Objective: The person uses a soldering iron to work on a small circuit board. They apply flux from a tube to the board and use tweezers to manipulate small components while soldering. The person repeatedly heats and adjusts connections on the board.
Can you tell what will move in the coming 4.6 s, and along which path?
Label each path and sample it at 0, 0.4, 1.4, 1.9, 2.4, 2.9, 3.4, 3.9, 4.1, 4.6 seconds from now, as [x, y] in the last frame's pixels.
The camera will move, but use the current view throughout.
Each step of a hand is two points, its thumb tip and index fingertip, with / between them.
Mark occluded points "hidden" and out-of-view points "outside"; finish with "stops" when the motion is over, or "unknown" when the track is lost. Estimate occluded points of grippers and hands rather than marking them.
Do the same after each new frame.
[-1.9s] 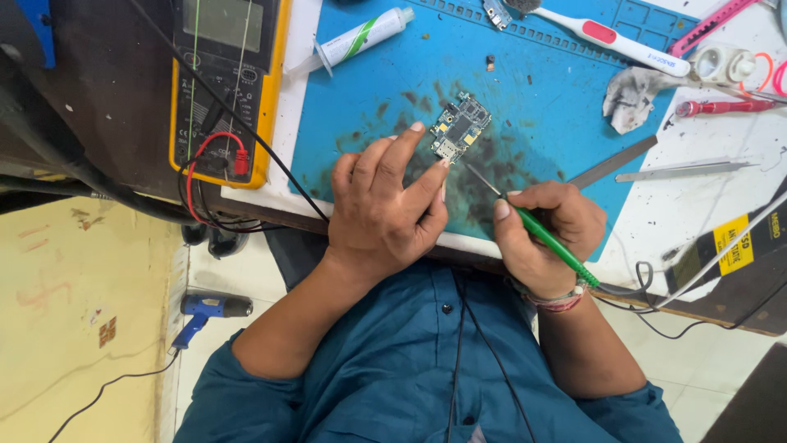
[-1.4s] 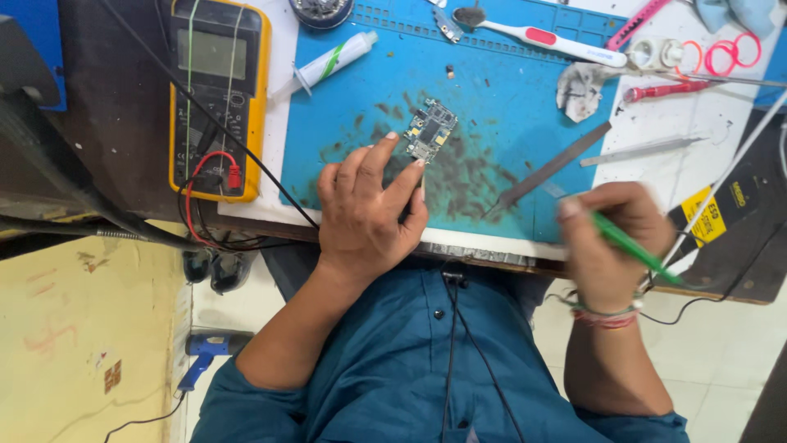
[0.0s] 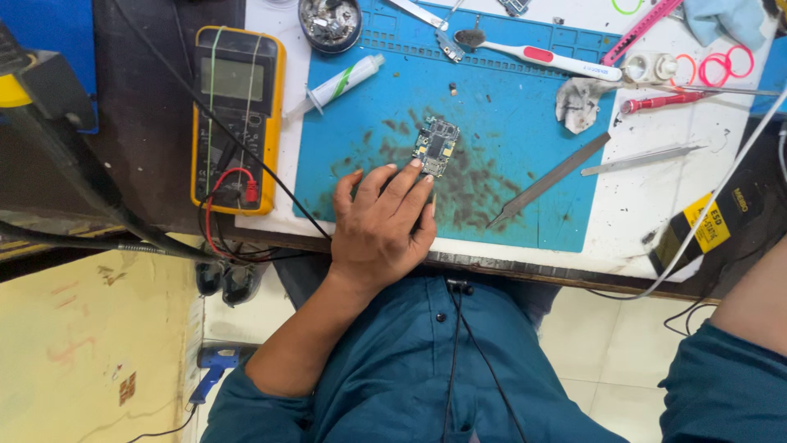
red and white toothbrush: [539, 55] [539, 55] [554, 73] [533, 126] [524, 143] [521, 149] [522, 146] [522, 141] [522, 141] [522, 149]
left hand: [428, 206]/[427, 177] [430, 210]/[430, 180] [435, 181]/[424, 109] [429, 178]/[422, 108] stops

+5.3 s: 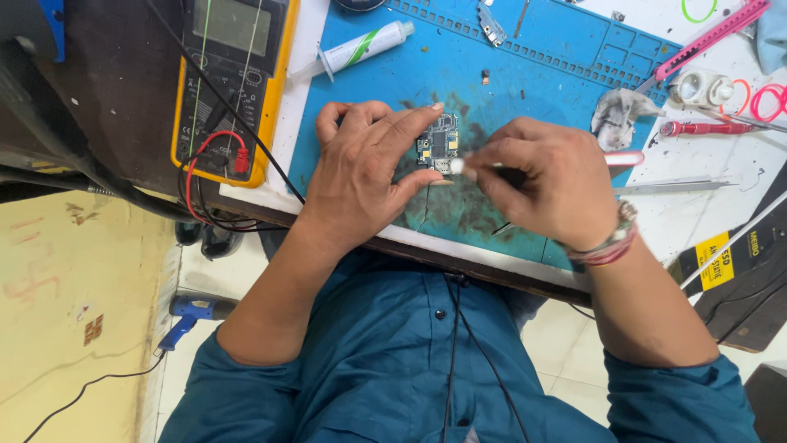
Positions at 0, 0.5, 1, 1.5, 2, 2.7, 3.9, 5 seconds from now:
small circuit board: [438, 144] [438, 144] [437, 143] [437, 143] [438, 142] [439, 142] [434, 124] [434, 124]
red and white toothbrush: [547, 161] [543, 161] [537, 162] [540, 163] [541, 163] [545, 158] [625, 92] [625, 92]
left hand: [444, 180]/[437, 105] [444, 181]/[437, 107] [444, 180]/[437, 107] [445, 179]/[439, 106] [444, 180]/[439, 107] [445, 180]/[440, 108] [380, 155]/[388, 115] unknown
right hand: [475, 170]/[474, 158] [476, 172]/[467, 162] [470, 179]/[464, 168] [470, 181]/[463, 170] [475, 172]/[470, 164] [479, 179]/[470, 172] outside outside

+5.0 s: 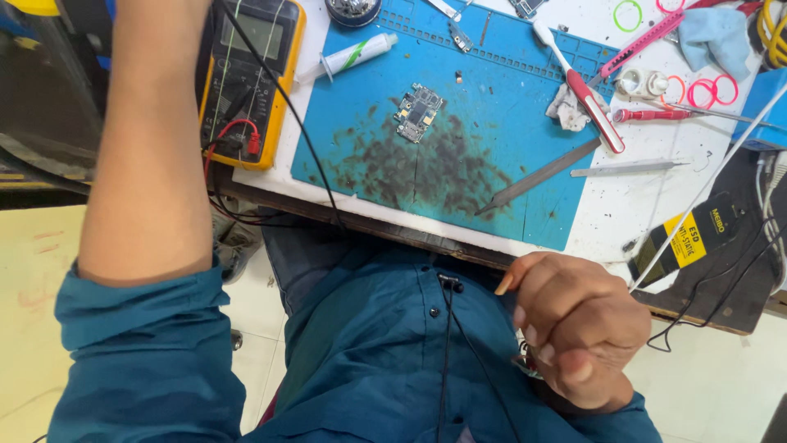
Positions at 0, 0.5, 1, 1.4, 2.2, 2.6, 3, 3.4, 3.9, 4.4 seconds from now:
black soldering iron: hidden [442, 118] [576, 162] [560, 192] [593, 167] [498, 193] [491, 193] [487, 189] stops
right hand: [578, 351]/[557, 344] [468, 182]/[513, 137] [556, 137]/[555, 136] [541, 183]/[540, 176] [581, 150]/[574, 137] [462, 170]/[469, 159] [453, 168]/[465, 165] stops

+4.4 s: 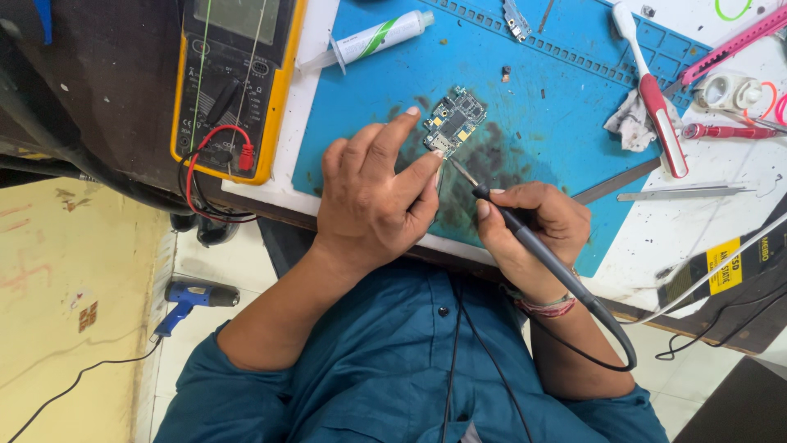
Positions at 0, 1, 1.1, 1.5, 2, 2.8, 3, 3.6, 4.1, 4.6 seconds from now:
black soldering iron: [525, 235] [527, 233] [526, 233] [525, 231] [525, 233] [527, 232] [525, 235] [527, 233] [527, 233] [551, 237]
right hand: [485, 202]/[497, 200] [488, 197]/[504, 196] [485, 199]/[499, 197] [485, 196]/[502, 194] [484, 198]/[498, 196] [486, 195]/[500, 194] [485, 200]/[496, 196] [486, 197]/[500, 196] [486, 197]/[500, 196] [519, 194]/[531, 191]

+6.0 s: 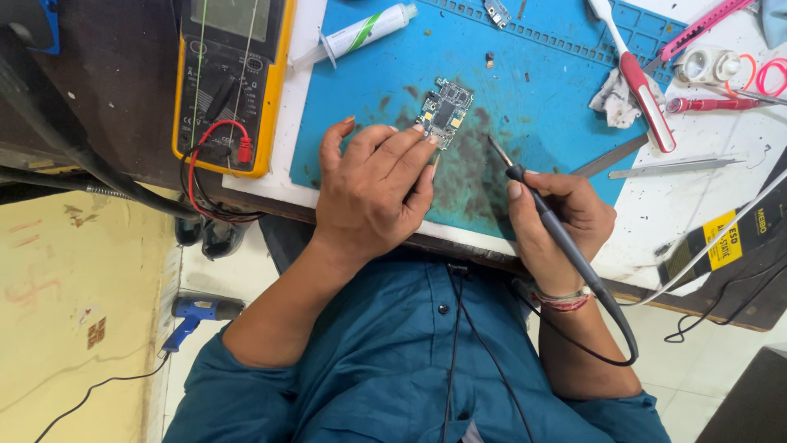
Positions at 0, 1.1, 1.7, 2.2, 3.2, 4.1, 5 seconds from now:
black soldering iron: [551, 221] [563, 223] [564, 224] [565, 223] [529, 218] stops
right hand: [518, 182]/[531, 177] [530, 182]/[543, 183] [532, 180]/[546, 183] [534, 180]/[547, 183] [485, 184]/[501, 183] stops

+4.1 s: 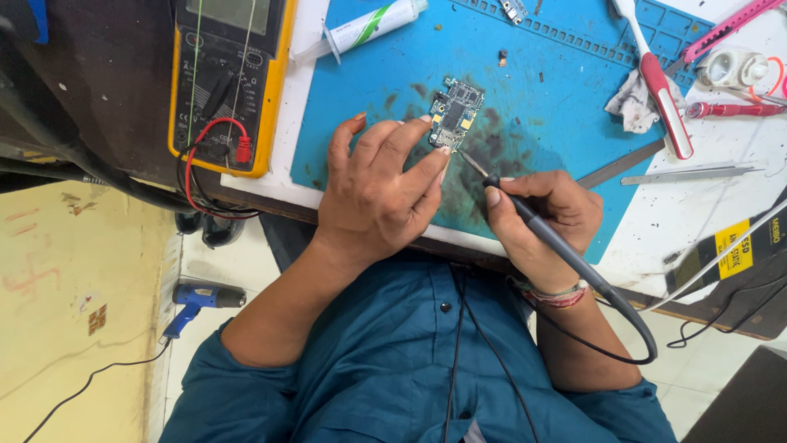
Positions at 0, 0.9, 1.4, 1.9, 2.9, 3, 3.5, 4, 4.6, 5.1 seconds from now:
black soldering iron: [539, 226] [538, 224] [545, 224] [549, 213] [520, 153] stops
white and green flux syringe: [370, 25] [370, 25] [370, 25] [370, 25] [369, 96] [370, 98] [385, 105] [395, 109] stops
metal tweezers: [689, 176] [689, 176] [689, 176] [689, 176] [689, 172] [687, 184] [729, 196] [617, 155] [568, 134] [568, 137]
left hand: [438, 176]/[441, 152] [437, 176]/[440, 152] [435, 176]/[441, 151] [422, 143]/[417, 101] [385, 112]/[362, 84] [384, 115]/[364, 87] [394, 119]/[382, 86] [398, 118]/[388, 88] stops
right hand: [494, 188]/[509, 188] [493, 185]/[509, 185] [505, 183]/[520, 180] [515, 169]/[536, 146] [702, 195]/[702, 175] [702, 195]/[701, 186] [715, 193]/[722, 192] [608, 164]/[628, 141] [518, 130]/[536, 115] [514, 130]/[531, 119]

